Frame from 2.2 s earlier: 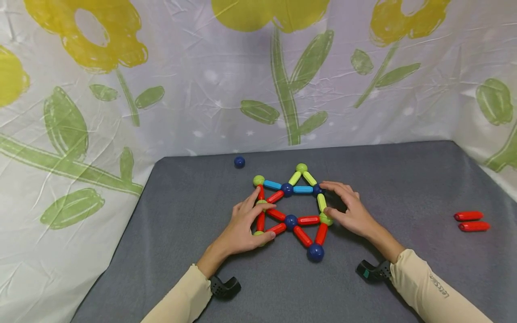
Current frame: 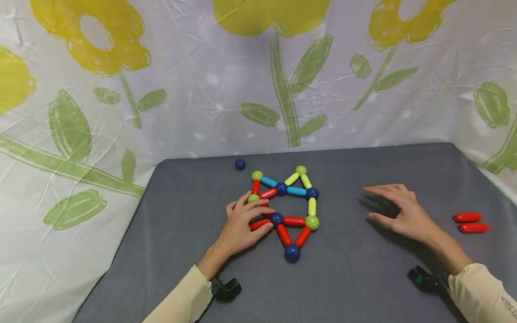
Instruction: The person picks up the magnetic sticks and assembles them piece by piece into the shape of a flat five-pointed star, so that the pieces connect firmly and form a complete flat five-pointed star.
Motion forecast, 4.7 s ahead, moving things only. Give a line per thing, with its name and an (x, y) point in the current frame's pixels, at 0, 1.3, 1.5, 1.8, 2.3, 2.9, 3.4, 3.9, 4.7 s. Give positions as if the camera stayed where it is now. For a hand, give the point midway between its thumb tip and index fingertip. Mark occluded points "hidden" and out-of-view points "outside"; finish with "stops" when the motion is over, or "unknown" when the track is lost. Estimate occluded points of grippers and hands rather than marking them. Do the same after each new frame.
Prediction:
red magnetic stick: (473, 228) (457, 221) (431, 215) (385, 210) (350, 203) (349, 201) (340, 206) (326, 218) (317, 223)
red magnetic stick: (467, 217) (449, 214) (424, 210) (379, 205) (345, 197) stops
left hand: (267, 218) (268, 218) (267, 218) (268, 218) (268, 218) (264, 216) (259, 212) (281, 224) (278, 224)
right hand: (359, 203) (445, 217) (421, 212) (377, 207) (342, 200) (342, 201) (333, 207) (319, 219) (309, 224)

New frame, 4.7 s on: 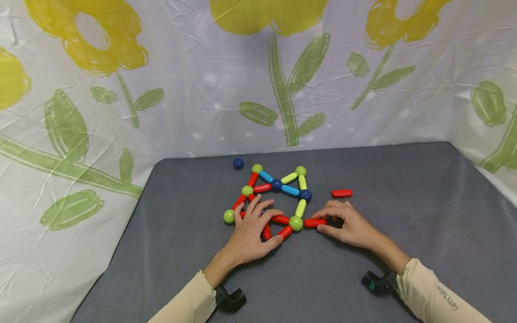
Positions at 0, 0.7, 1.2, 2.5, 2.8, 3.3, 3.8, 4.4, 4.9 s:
red magnetic stick: (342, 193) (341, 192) (337, 197) (320, 206) stops
right hand: (307, 223) (329, 194) (329, 197) (315, 210) (313, 209) (310, 215) stops

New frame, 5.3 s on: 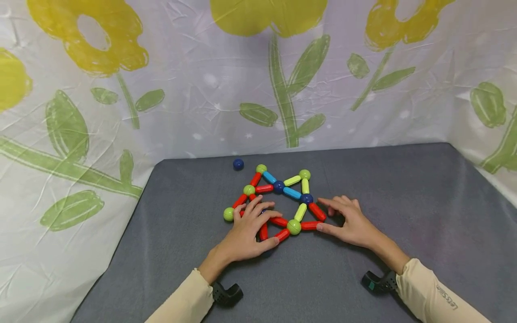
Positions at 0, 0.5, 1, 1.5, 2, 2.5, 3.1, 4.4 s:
red magnetic stick: (311, 226) (296, 240) (291, 239) stops
red magnetic stick: (317, 212) (305, 227) (299, 228) stops
dark blue magnetic ball: (238, 164) (238, 164) (238, 164) (238, 164) (237, 165) (245, 168) (254, 166) (234, 181)
left hand: (275, 225) (261, 233) (257, 229) stops
right hand: (310, 213) (303, 186) (258, 163) (238, 161) (227, 165) (238, 167) (266, 159) (225, 180)

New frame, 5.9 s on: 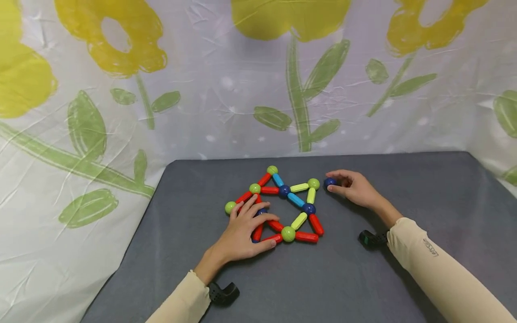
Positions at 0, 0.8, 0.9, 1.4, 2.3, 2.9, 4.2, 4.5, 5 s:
magnetic stick and ball star assembly: (279, 207) (274, 202) (274, 202) (274, 203) (292, 195) (295, 198) (299, 216) (299, 216) (297, 219)
red magnetic stick: (306, 237) (307, 221) (307, 221) (307, 221) (329, 189) (318, 174) (302, 183) (302, 183) (299, 185)
red magnetic stick: (316, 224) (312, 208) (311, 208) (311, 208) (321, 178) (304, 170) (288, 184) (288, 184) (284, 187)
dark blue magnetic ball: (330, 184) (328, 216) (325, 218) (324, 218) (337, 179) (316, 165) (294, 174) (294, 173) (289, 176)
right hand: (320, 182) (319, 216) (317, 218) (315, 219) (325, 193) (324, 196) (310, 218) (309, 218) (306, 222)

